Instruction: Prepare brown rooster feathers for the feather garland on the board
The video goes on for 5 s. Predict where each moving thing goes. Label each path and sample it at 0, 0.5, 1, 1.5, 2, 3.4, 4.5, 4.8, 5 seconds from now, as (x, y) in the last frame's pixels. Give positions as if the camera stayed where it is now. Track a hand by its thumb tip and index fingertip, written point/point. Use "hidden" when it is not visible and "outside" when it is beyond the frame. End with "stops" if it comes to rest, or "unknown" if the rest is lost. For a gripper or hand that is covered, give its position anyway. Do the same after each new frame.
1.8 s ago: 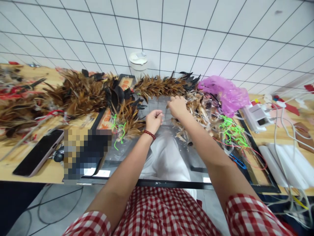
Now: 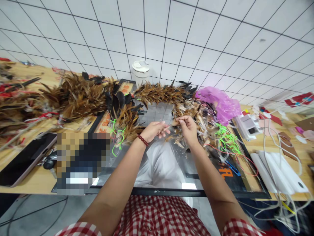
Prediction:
small bunch of brown feathers: (174, 123) (166, 111) (168, 110) (171, 120) (165, 112) (168, 116) (172, 119) (170, 119) (169, 119)
left hand: (169, 124)/(169, 129) (166, 121)/(163, 122) (167, 123)/(165, 124) (169, 126)/(168, 127) (165, 120)/(163, 123) (172, 124)/(167, 126) (176, 130)/(174, 131) (176, 130)/(174, 130) (173, 128)/(173, 128)
right hand: (180, 120)/(178, 120) (173, 136)/(169, 133) (174, 130)/(172, 131) (174, 127)/(173, 128) (171, 137)/(168, 135) (184, 121)/(184, 121) (175, 126)/(173, 127) (174, 129)/(174, 121) (171, 133)/(175, 118)

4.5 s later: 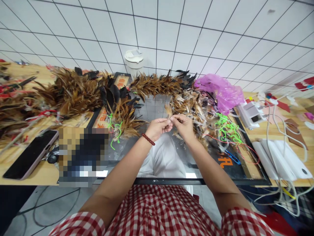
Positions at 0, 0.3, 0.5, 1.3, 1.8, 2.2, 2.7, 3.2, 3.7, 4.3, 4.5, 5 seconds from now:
small bunch of brown feathers: (168, 110) (166, 110) (165, 110) (168, 111) (166, 111) (177, 113) (167, 108) (159, 105) (169, 109) (163, 107) (170, 110) (167, 110)
left hand: (173, 121)/(172, 123) (172, 121)/(171, 122) (170, 119)/(170, 120) (172, 120)/(171, 121) (170, 118)/(170, 119) (177, 124)/(176, 128) (170, 117)/(170, 119) (163, 113)/(164, 115) (171, 119)/(171, 120) (166, 117)/(167, 119) (170, 119)/(170, 122) (169, 119)/(170, 120)
right hand: (171, 118)/(170, 119) (170, 121)/(171, 113) (167, 125)/(171, 109) (168, 126)/(169, 115) (168, 124)/(170, 110) (172, 119)/(174, 124) (177, 116)/(177, 115) (176, 119)/(176, 120) (176, 114)/(177, 118) (176, 118)/(173, 112) (173, 121)/(170, 118) (172, 118)/(171, 120)

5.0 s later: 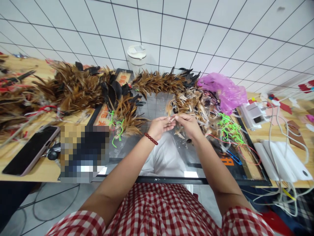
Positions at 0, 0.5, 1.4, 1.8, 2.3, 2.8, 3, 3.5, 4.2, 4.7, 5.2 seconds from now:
small bunch of brown feathers: (170, 109) (175, 113) (169, 109) (176, 113) (181, 113) (161, 105) (168, 108) (170, 110) (157, 103) (165, 104) (163, 106)
left hand: (172, 118)/(173, 119) (176, 121)/(175, 124) (173, 117)/(172, 120) (175, 122)/(174, 125) (178, 124)/(176, 127) (167, 114)/(167, 116) (172, 118)/(171, 120) (170, 118)/(168, 121) (161, 110)/(161, 112) (168, 113)/(168, 115) (167, 112)/(166, 117)
right hand: (175, 117)/(174, 119) (178, 116)/(176, 117) (180, 120)/(177, 121) (179, 120)/(176, 119) (174, 118)/(174, 120) (173, 123)/(173, 124) (174, 122)/(173, 121) (178, 117)/(176, 113) (174, 122)/(172, 122) (181, 112)/(181, 115) (179, 118)/(178, 117)

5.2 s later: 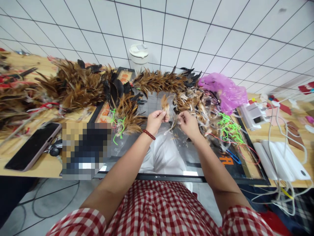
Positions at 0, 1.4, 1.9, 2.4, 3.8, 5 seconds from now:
small bunch of brown feathers: (165, 104) (181, 112) (167, 104) (176, 114) (158, 102) (168, 107)
left hand: (168, 111)/(167, 116) (177, 121)/(174, 125) (169, 113)/(168, 116) (172, 122)/(171, 127) (161, 110)/(163, 113) (169, 115)/(169, 119)
right hand: (180, 117)/(179, 116) (176, 116)/(177, 120) (173, 124)/(170, 125) (176, 121)/(175, 121) (172, 120)/(170, 113) (174, 119)/(170, 115)

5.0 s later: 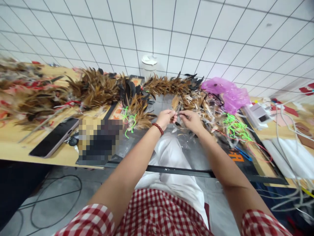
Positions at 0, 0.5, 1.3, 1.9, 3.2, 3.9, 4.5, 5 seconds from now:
small bunch of brown feathers: (175, 104) (182, 108) (177, 103) (183, 107) (183, 106) (172, 100) (175, 104) (181, 105)
left hand: (176, 111)/(177, 114) (181, 117)/(179, 120) (179, 112)/(179, 115) (181, 118)/(179, 122) (178, 116)/(178, 119) (174, 110)/(176, 112) (179, 113)/(180, 116) (182, 115)/(181, 118)
right hand: (181, 115)/(177, 112) (180, 116)/(179, 116) (183, 116)/(180, 116) (183, 116)/(180, 113) (183, 116)/(181, 113) stops

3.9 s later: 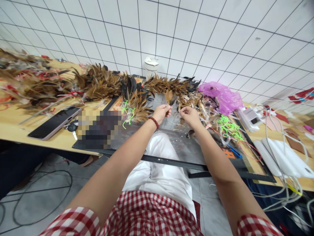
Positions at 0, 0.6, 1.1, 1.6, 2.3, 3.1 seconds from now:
small bunch of brown feathers: (169, 97) (172, 102) (177, 103) (182, 105) (171, 101) (171, 97)
left hand: (171, 107)/(172, 109) (175, 110)/(176, 113) (178, 112)/(176, 115) (180, 113)/(181, 115) (173, 107)/(174, 109) (170, 107)/(172, 110)
right hand: (180, 113)/(180, 113) (178, 110)/(177, 112) (179, 110)/(179, 110) (178, 110)/(180, 113) (179, 112)/(179, 102) (178, 112)/(176, 113)

